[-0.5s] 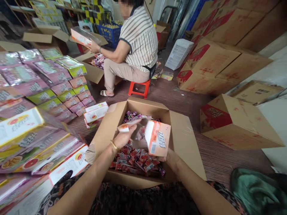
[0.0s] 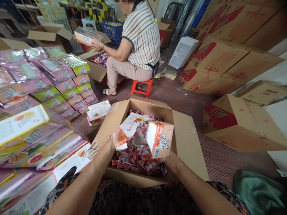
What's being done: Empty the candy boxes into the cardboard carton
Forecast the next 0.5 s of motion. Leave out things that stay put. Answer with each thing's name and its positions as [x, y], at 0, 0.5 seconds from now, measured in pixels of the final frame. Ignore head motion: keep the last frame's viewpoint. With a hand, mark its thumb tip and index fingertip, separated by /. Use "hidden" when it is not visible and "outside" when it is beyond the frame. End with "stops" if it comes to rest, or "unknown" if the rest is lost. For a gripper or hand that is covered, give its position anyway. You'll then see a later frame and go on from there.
orange and white candy box with red fruit print: [152, 136] [150, 128]
right hand: [156, 137]/[150, 147] [150, 145]/[145, 145]

